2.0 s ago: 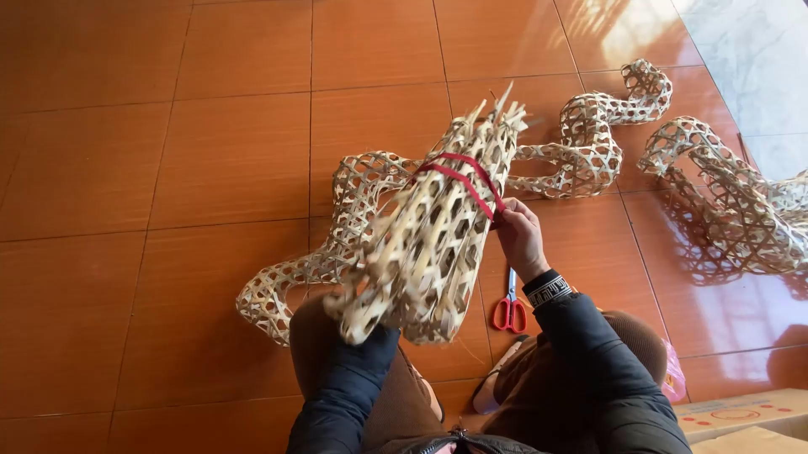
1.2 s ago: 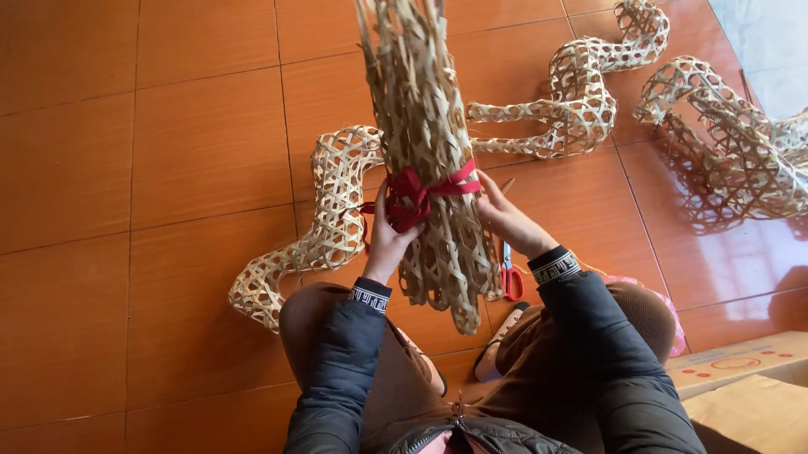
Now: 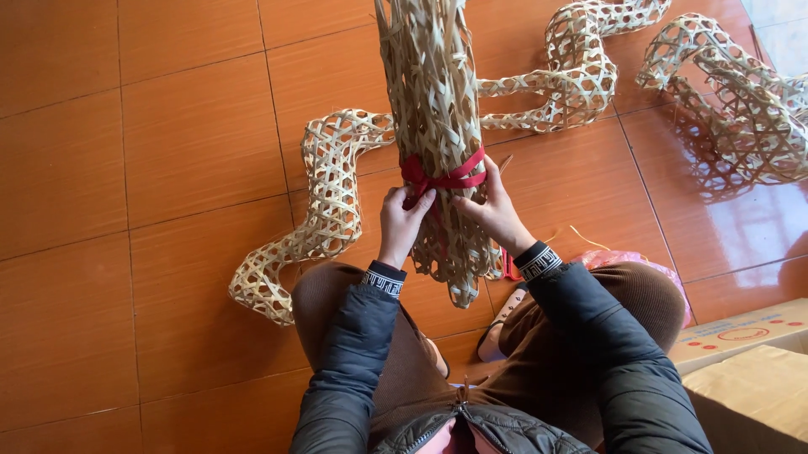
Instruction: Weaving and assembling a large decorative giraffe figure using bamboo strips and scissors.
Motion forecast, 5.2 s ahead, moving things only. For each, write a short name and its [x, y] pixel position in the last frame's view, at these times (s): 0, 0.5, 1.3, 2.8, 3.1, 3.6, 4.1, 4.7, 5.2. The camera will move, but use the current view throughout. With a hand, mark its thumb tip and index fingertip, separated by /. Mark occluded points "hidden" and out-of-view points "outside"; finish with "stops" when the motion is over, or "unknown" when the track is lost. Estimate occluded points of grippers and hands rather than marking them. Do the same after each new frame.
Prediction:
bundle of woven bamboo tubes: [438, 145] [443, 139] [531, 126] [634, 178] [635, 179] [638, 189] stops
red ribbon: [429, 179] [433, 181] [496, 156] [607, 217] [611, 220] [614, 231] stops
left hand: [436, 192]/[425, 197] [423, 196]/[423, 198] [430, 221]/[424, 221] [441, 223]/[445, 218] [439, 225]/[443, 219] [436, 229]/[440, 223] [432, 231]/[436, 226] stops
right hand: [448, 202]/[474, 150] [449, 199]/[480, 148] [525, 162]/[582, 113] [652, 206]/[662, 198] [667, 208]/[675, 201] [664, 220]/[669, 214] [672, 208]/[674, 204] [654, 220]/[663, 219] [681, 207]/[680, 215]

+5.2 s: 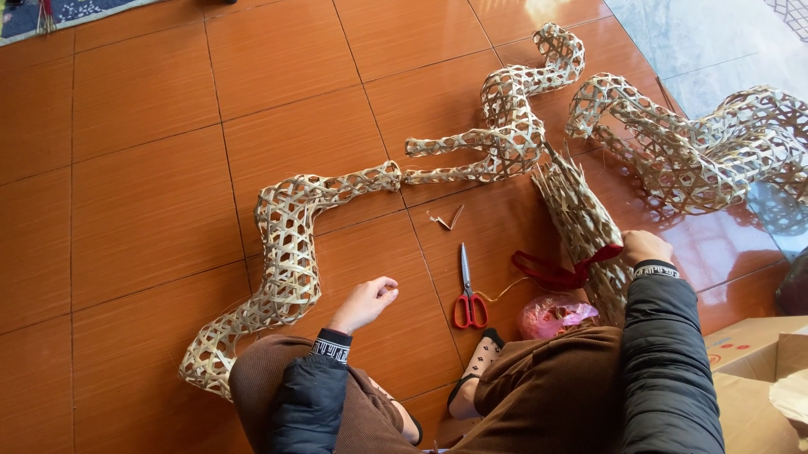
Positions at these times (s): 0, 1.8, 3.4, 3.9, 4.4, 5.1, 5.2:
bundle of woven bamboo tubes: [583, 233] hidden hidden [614, 232] stops
red ribbon: [574, 274] hidden hidden hidden [674, 269] [692, 273] [692, 273]
narrow woven bamboo tube: hidden hidden hidden hidden [581, 222] [533, 200] [547, 195]

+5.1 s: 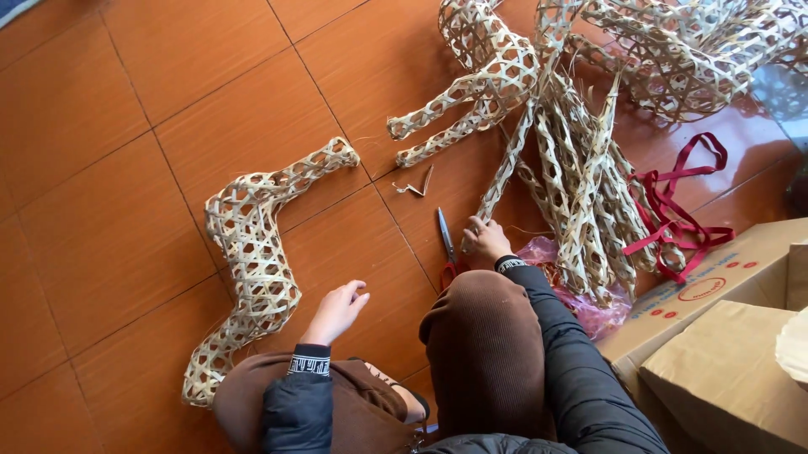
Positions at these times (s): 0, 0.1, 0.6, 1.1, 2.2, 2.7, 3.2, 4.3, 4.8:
narrow woven bamboo tube: [511, 158] [525, 150] [557, 131] [274, 272] [380, 303] [379, 308] [373, 305] [385, 300] [344, 298]
left hand: [366, 299]/[364, 288] [365, 299]/[364, 288] [362, 274]/[367, 265] [133, 312]/[154, 282] [361, 280]/[385, 283] [371, 282]/[391, 289] [366, 278]/[379, 278] [386, 280]/[398, 276] [339, 268]/[351, 268]
right hand: [463, 229]/[469, 220] [484, 225]/[496, 213] [538, 240]/[569, 208] [399, 310]/[380, 269] [364, 279]/[362, 276] [374, 272]/[376, 272] [370, 284]/[399, 219] [380, 274]/[385, 274] [446, 270]/[445, 254]

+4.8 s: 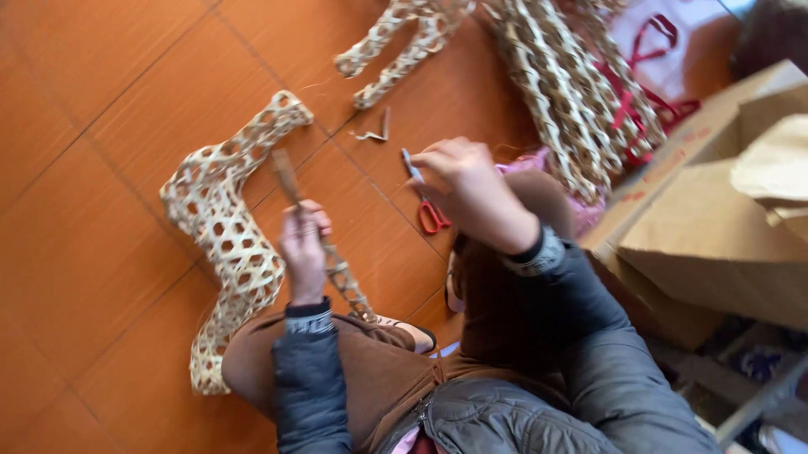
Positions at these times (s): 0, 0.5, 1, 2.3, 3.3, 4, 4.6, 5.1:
narrow woven bamboo tube: [324, 246] [310, 262] [306, 257] [311, 272] [318, 265] [324, 254] [192, 293] [247, 312]
thin yellow tying strip: hidden hidden [537, 192] [316, 200] [312, 216] [296, 230] [337, 219] [321, 246]
left hand: [307, 211]/[320, 209] [271, 226]/[283, 223] [272, 224]/[285, 222] [293, 235]/[311, 232] [292, 227]/[299, 216] [326, 218]/[325, 201] [339, 216]/[338, 220] [324, 245]/[326, 240]
right hand: [415, 183]/[410, 166] [536, 206]/[541, 202] [525, 200]/[524, 205] [319, 149]/[319, 152] [326, 216]/[314, 208] [319, 216]/[339, 226] [340, 207]/[352, 214] [337, 225]/[346, 236]

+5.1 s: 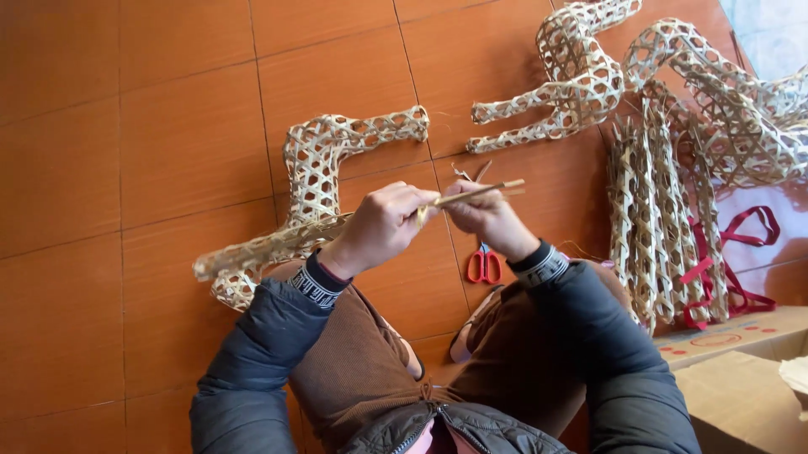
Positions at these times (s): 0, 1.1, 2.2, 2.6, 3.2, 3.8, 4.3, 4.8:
narrow woven bamboo tube: [341, 230] [311, 257] [358, 298] [377, 299] [385, 316] [383, 330] [379, 313] [385, 308]
thin yellow tying strip: [425, 211] [421, 253] [406, 195] [401, 199] hidden hidden [408, 220] [407, 221]
left hand: [433, 210]/[437, 206] [426, 267]/[423, 264] [404, 195]/[405, 197] [410, 199]/[408, 199] [426, 226]/[419, 221] [417, 230]/[413, 230] [407, 221]/[399, 222] [413, 226]/[403, 226]
right hand: [445, 202]/[446, 215] [428, 252]/[431, 255] [412, 197]/[409, 201] [418, 201]/[415, 204] [414, 213]/[405, 218] [420, 223]/[416, 220] [419, 237]/[421, 234] [424, 235]/[419, 225]

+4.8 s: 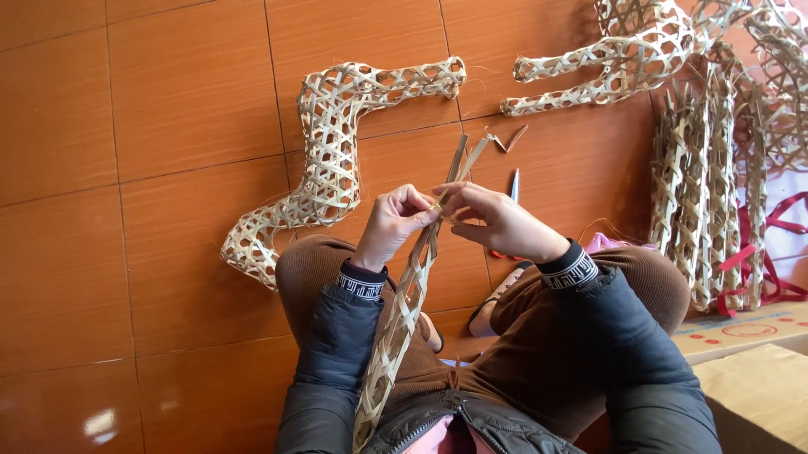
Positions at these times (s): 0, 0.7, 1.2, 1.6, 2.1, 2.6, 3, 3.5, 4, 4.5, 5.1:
thin yellow tying strip: [437, 208] [446, 205] [443, 209] [444, 212] [443, 217] [436, 196] [434, 201] [443, 209] [442, 211] [455, 208] [445, 213]
right hand: [455, 226]/[451, 215] [466, 195]/[456, 192] [451, 209]/[435, 189] [456, 206]/[453, 205] [458, 211]/[455, 219] [451, 216]/[439, 204] [455, 214]/[445, 207] [467, 208]/[453, 191] [472, 214]/[477, 215] [477, 210]/[477, 208] [459, 228]/[457, 226]

